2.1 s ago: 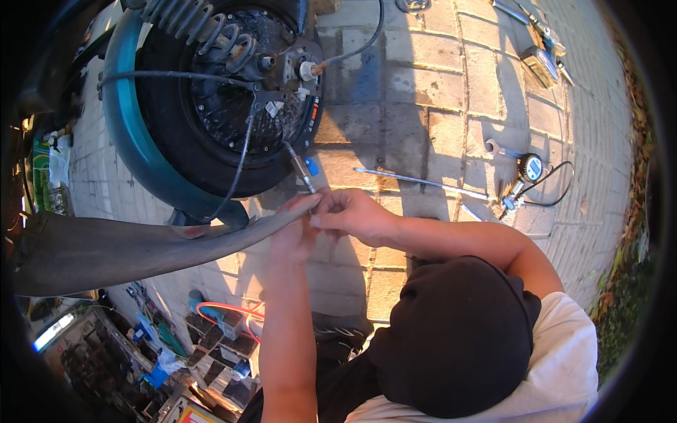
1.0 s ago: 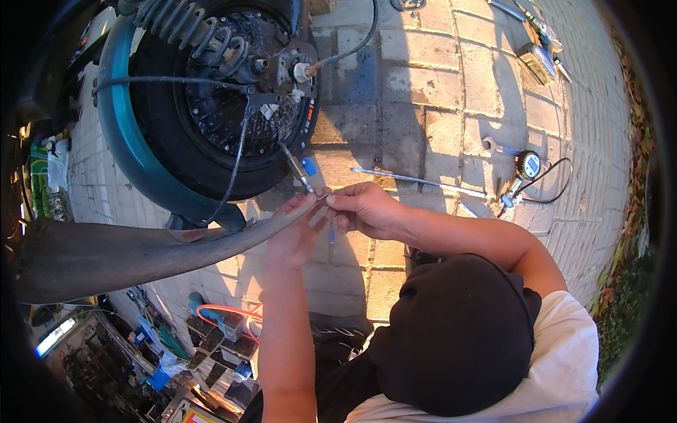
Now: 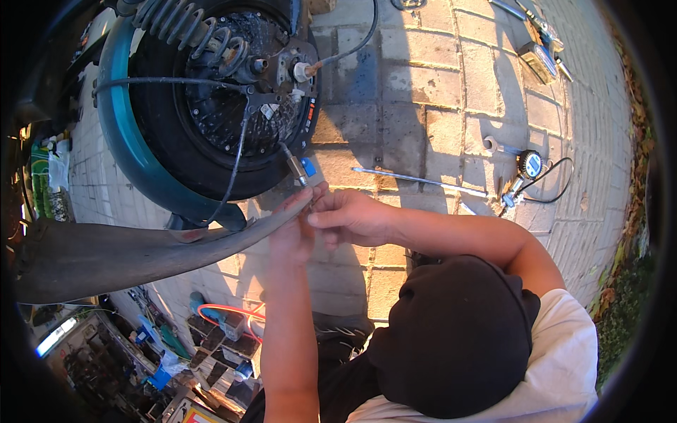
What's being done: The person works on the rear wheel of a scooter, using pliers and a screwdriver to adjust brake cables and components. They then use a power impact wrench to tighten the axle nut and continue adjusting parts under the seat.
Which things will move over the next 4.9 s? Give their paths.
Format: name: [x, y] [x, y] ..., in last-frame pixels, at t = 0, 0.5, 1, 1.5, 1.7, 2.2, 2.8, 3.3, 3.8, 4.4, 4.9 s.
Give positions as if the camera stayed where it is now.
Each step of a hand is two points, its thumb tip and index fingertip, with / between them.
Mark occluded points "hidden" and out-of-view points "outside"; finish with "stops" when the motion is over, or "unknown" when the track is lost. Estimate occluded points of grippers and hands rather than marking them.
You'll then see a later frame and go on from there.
left hand: [304, 191]/[313, 191] [303, 187]/[313, 189] [304, 187]/[314, 188] [299, 188]/[311, 192] [305, 190]/[312, 194] [296, 188]/[315, 189] [294, 189]/[314, 188] [291, 192]/[307, 191] stops
right hand: [313, 216]/[320, 224] [321, 200]/[322, 214] [315, 203]/[320, 215] [314, 205]/[315, 218] [323, 191]/[326, 200] [312, 149]/[308, 162] [324, 153]/[318, 162] [329, 159]/[326, 170] [321, 166]/[317, 177] [327, 170]/[324, 181] [327, 176]/[323, 185]

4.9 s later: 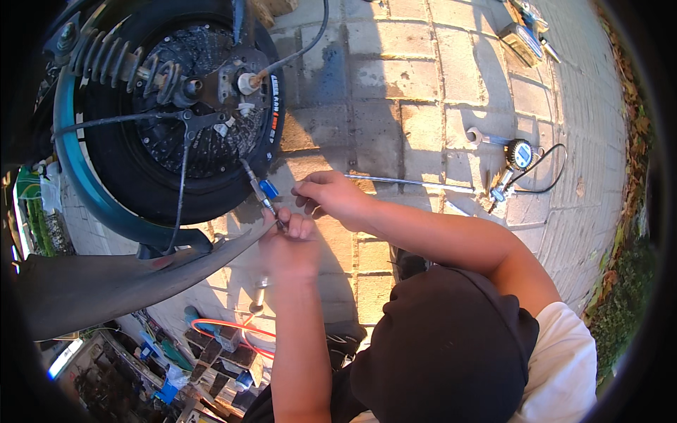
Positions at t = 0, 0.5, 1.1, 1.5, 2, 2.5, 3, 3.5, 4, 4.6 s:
metal valve puller tool: [262, 196] [266, 196] [267, 192] [267, 192] [266, 193] [270, 195] [255, 339] [264, 367] hidden hidden
left hand: [259, 211]/[278, 206] [260, 211]/[279, 208] [266, 212]/[282, 209] [263, 213]/[280, 211] [263, 212]/[282, 211] [270, 212]/[287, 211] [247, 338]/[254, 350] [269, 371]/[273, 367] [242, 354]/[243, 352] [230, 342]/[231, 343]
right hand: [295, 188]/[294, 197] [297, 188]/[297, 199] [300, 190]/[300, 201] [303, 192]/[302, 201] [303, 193]/[304, 203] [304, 195]/[305, 204] [332, 170]/[331, 178] [333, 117]/[325, 108] [328, 145]/[308, 134] [407, 133]/[427, 99]

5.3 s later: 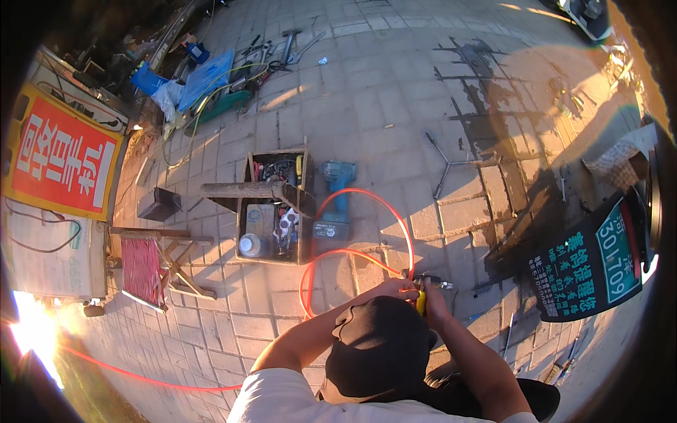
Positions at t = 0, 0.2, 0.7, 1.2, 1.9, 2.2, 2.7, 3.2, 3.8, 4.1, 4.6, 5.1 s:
yellow-handled screwdriver: [421, 301] [431, 314] hidden hidden [425, 356] stops
white socket holder with holes: [287, 223] [287, 223] [287, 223] [291, 215] [265, 213] [255, 212] stops
left hand: [418, 297]/[414, 298] [346, 260]/[345, 271] [295, 247]/[291, 239] [292, 225]/[283, 213] [252, 205]/[246, 201] [247, 217]/[243, 213] [282, 219]/[273, 206] [274, 208]/[274, 205] [283, 208]/[277, 201] [255, 230]/[258, 228] [242, 363]/[246, 368] [129, 322]/[132, 332]
right hand: [426, 280]/[409, 292] [432, 297]/[426, 313] [437, 307]/[442, 308] [435, 311]/[440, 309] [422, 306]/[427, 306] [437, 306]/[440, 307] [439, 302]/[442, 302] [443, 304]/[445, 307] [499, 334]/[500, 318] [507, 349]/[511, 336] [507, 385]/[500, 380] [616, 299]/[603, 309]

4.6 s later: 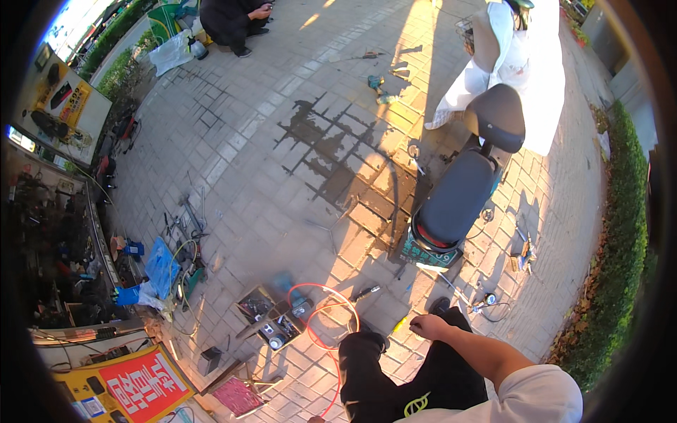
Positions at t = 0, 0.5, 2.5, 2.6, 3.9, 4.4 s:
yellow and black pliers: [400, 72] [400, 72] [400, 72] [400, 72] [406, 20] [370, 108]
pink-handled needle-nose pliers: [370, 55] [370, 55] [370, 55] [370, 55] [391, 26] [372, 83]
left hand: [313, 387]/[316, 388] [267, 403]/[270, 406] [354, 56]/[350, 58] [366, 60]/[361, 60] [379, 9]/[375, 14] [377, 59]/[372, 61]
right hand: [411, 329]/[413, 326] [426, 281]/[428, 283] [397, 82]/[400, 83] [401, 86]/[403, 83] [394, 16]/[390, 19] [362, 78]/[361, 87]

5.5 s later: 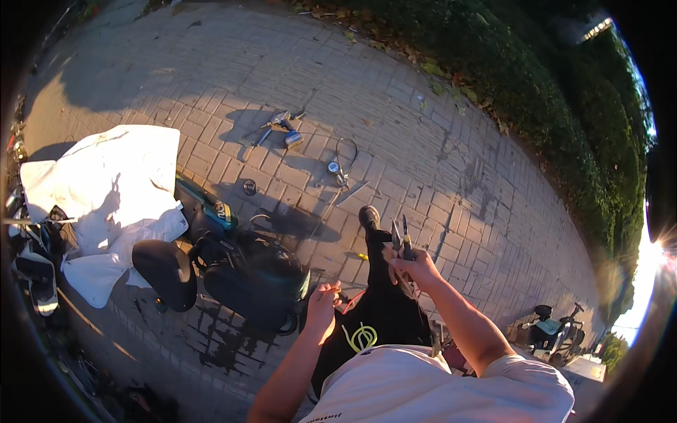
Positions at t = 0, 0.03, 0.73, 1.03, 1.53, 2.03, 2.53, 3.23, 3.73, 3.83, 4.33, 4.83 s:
yellow and black pliers: [404, 241] [400, 231] [339, 184] [330, 185] [302, 243] [302, 250] [297, 255] stops
pink-handled needle-nose pliers: [402, 277] [399, 262] [341, 190] [342, 188] [330, 192] stops
left hand: [338, 295]/[339, 288] [333, 285]/[334, 280] [340, 234]/[340, 235] [341, 229]/[339, 230] [368, 257]/[369, 259] [366, 253]/[366, 256] [359, 239]/[359, 247] [305, 273]/[297, 276] [306, 273]/[297, 275] [306, 272]/[300, 274] [305, 264]/[306, 262] [291, 256]/[291, 254]
right hand: [393, 268]/[395, 267] [392, 253]/[395, 251] [348, 188]/[349, 182] [338, 182]/[335, 178] [310, 232]/[306, 234] [313, 247]/[305, 246] [312, 251]/[304, 250] [311, 252]/[304, 252] [308, 250]/[304, 249] [307, 249]/[304, 248] [307, 249]/[305, 247] [304, 253]/[294, 246]

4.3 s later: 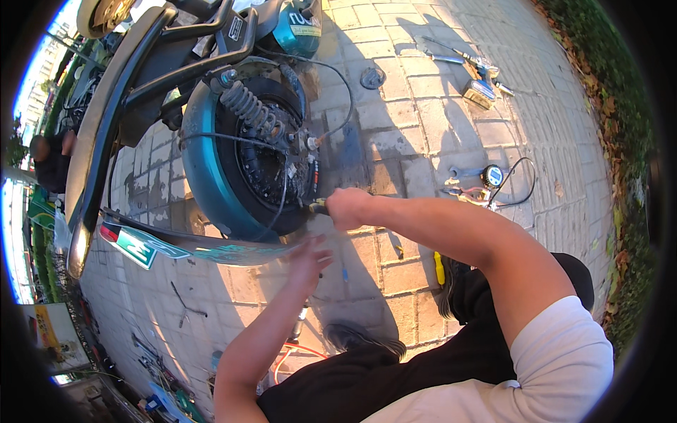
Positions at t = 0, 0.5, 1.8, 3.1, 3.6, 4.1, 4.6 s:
left hand: [312, 235]/[317, 236] [310, 202]/[315, 199] [341, 184]/[348, 184] [341, 180]/[347, 183] [329, 195]/[334, 198] [321, 212]/[325, 211] [317, 218]/[314, 218]
right hand: [342, 221]/[342, 216] [332, 222]/[333, 198] [343, 211]/[346, 201] [342, 209]/[348, 200] [338, 219]/[343, 211] [333, 226]/[344, 212] [333, 229]/[343, 216]

